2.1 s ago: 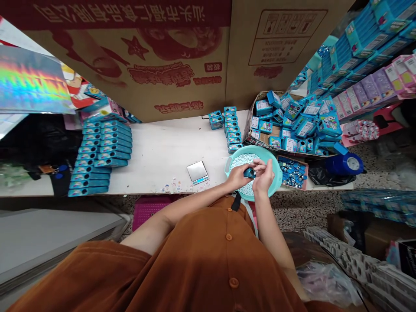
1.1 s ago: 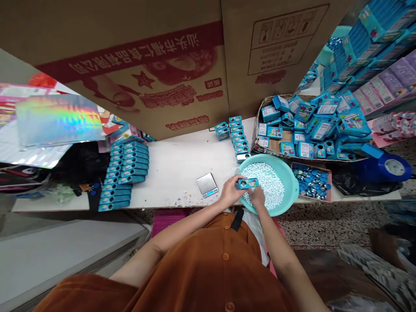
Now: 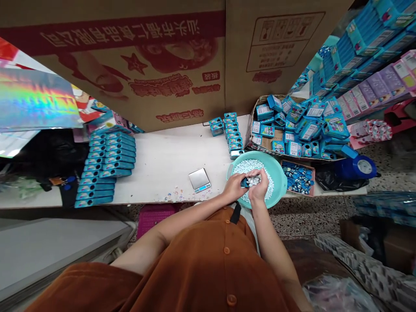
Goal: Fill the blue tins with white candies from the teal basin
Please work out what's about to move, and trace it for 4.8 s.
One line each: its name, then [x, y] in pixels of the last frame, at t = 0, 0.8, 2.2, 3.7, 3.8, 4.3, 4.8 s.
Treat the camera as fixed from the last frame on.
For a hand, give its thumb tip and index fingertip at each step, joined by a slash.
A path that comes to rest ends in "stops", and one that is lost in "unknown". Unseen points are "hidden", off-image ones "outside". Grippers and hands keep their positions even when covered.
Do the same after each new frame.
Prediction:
blue candy tin: [248, 182] [250, 181] [215, 154] [218, 133] stops
blue candy tin: [256, 140] [256, 140] [256, 140] [255, 140] [251, 140] [254, 141] [274, 133]
left hand: [247, 187]/[249, 178] [252, 186]/[256, 176] [215, 156]/[215, 147] [259, 140]/[261, 138] [259, 142]/[261, 138] [261, 148]/[262, 139] [275, 132]/[269, 122]
right hand: [263, 170]/[255, 177] [274, 171]/[263, 176] [271, 181]/[263, 185] [258, 167]/[258, 164] [251, 166]/[251, 163] [244, 173]/[243, 172] [244, 180]/[246, 184]

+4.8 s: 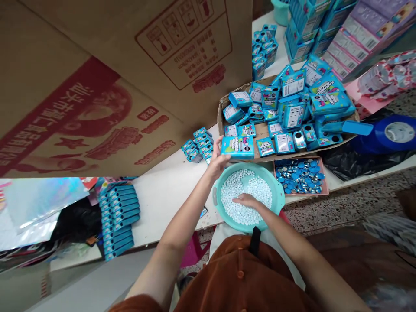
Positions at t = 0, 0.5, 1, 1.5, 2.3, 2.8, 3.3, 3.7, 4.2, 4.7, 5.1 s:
blue candy tin: [237, 147] [213, 191] [222, 214] [232, 222] [228, 217] [229, 216] stops
left hand: [231, 152]/[225, 138] [205, 188]/[216, 181] [226, 226]/[221, 202] [228, 227]/[231, 215] [226, 223]/[228, 210] [227, 223]/[229, 209] [228, 224]/[232, 211] [229, 222]/[231, 209] [229, 223]/[230, 209] [230, 227]/[230, 213] [230, 221]/[226, 209]
right hand: [234, 200]/[239, 203] [240, 193]/[238, 200] [264, 196]/[258, 200] [263, 202]/[258, 206] [253, 198]/[249, 209] [249, 200]/[247, 205] [249, 199]/[248, 207] [249, 199]/[244, 207] [247, 202]/[239, 215] [247, 211]/[237, 220] [264, 195]/[256, 199]

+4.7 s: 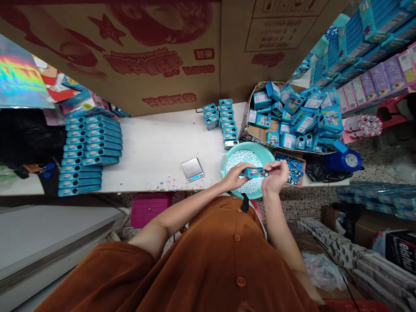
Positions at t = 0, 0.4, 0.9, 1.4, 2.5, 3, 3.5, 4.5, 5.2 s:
blue candy tin: [254, 172] [247, 174] [233, 171] [236, 172] [249, 177] [251, 178] [250, 176] [241, 169] [207, 140]
left hand: [252, 180]/[255, 170] [246, 180]/[245, 170] [232, 176]/[232, 167] [235, 177]/[235, 167] [244, 183]/[250, 173] [246, 183]/[252, 174] [247, 182]/[251, 173] [240, 173]/[243, 164] [212, 145]/[206, 139]
right hand: [286, 163]/[274, 169] [280, 166]/[270, 169] [236, 172]/[238, 167] [245, 170]/[243, 177] [282, 166]/[272, 174] [280, 165]/[272, 174] [280, 165]/[271, 175] [267, 174]/[261, 174] [263, 173]/[260, 175]

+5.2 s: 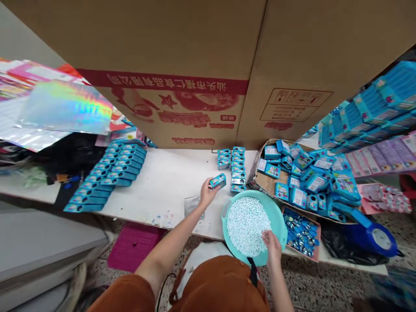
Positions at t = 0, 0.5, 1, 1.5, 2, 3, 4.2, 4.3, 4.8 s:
blue candy tin: [217, 181] [225, 169] stops
blue candy tin: [283, 147] [283, 147] [285, 147] [280, 156] [238, 211] [242, 218] [247, 237] [246, 235] [247, 231]
left hand: [220, 187]/[216, 180] [225, 174]/[219, 168] [288, 163]/[297, 154] [284, 161]/[286, 152] [244, 211]/[238, 207] [243, 229]/[239, 213] [246, 247]/[251, 232] [245, 246]/[250, 231] [245, 241]/[252, 227]
right hand: [270, 232]/[266, 232] [271, 228]/[266, 230] [263, 221]/[263, 215] [261, 217]/[262, 211] [242, 216]/[241, 210] [251, 223]/[248, 228] [283, 230]/[272, 231] [283, 229]/[270, 231] [282, 226]/[270, 230]

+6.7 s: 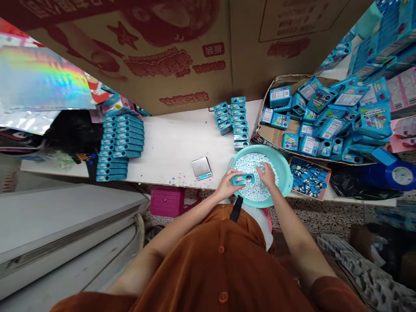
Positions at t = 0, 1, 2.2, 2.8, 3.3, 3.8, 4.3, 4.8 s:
blue candy tin: [244, 179] [243, 177] [250, 181] [253, 182] [255, 179] [252, 177] [250, 178] [258, 184]
left hand: [246, 185]/[246, 174] [245, 182]/[246, 171] [250, 187]/[255, 176] [252, 185]/[257, 174] [253, 183]/[257, 173] [252, 181]/[255, 172] [250, 183]/[252, 174] [260, 191]/[262, 180]
right hand: [257, 167]/[258, 164] [256, 169]/[252, 173] [288, 171]/[272, 174] [292, 167]/[279, 174] [294, 173]/[282, 176] [277, 177]/[273, 175] [277, 177]/[272, 176] [279, 177]/[265, 173]

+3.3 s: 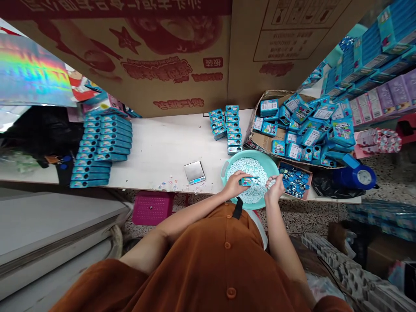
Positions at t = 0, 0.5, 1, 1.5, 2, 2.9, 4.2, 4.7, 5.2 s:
blue candy tin: [250, 181] [247, 179] [245, 180] [253, 185] [214, 157] [222, 140] stops
left hand: [248, 185]/[252, 175] [247, 183]/[249, 175] [245, 185]/[247, 176] [256, 192]/[257, 182] [216, 161]/[211, 153] [286, 140]/[288, 132] [237, 168]/[232, 165] [233, 178]/[222, 171] [237, 181]/[235, 171]
right hand: [284, 175]/[275, 178] [270, 179]/[265, 177] [270, 179]/[265, 178] [272, 179]/[259, 175] [266, 182]/[259, 178] [259, 172]/[259, 167] [243, 174]/[242, 169] [236, 184]/[236, 185] [256, 176]/[253, 181]

